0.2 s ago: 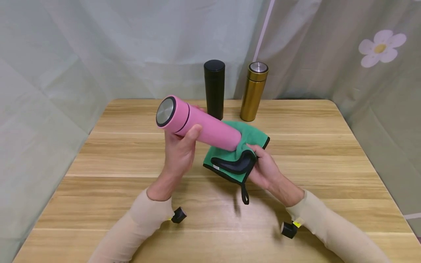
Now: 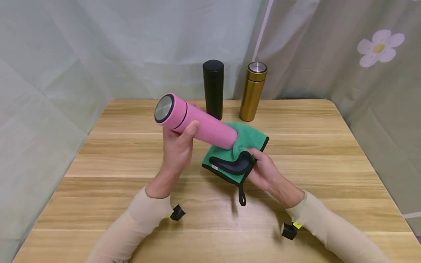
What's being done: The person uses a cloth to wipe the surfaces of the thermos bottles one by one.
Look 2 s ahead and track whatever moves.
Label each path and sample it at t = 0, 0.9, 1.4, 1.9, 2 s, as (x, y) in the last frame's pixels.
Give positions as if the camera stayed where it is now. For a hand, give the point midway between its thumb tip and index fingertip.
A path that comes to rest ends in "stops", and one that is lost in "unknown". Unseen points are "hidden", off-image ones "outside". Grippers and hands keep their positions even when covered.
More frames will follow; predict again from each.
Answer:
pink thermos bottle: (197, 123) (176, 106) (168, 98) (171, 98) hidden
green cloth with black trim: (236, 153) (238, 159) (243, 161) (244, 162) hidden
left hand: (187, 112) (165, 91) (159, 80) (162, 80) unknown
right hand: (237, 150) (241, 154) (246, 155) (246, 155) unknown

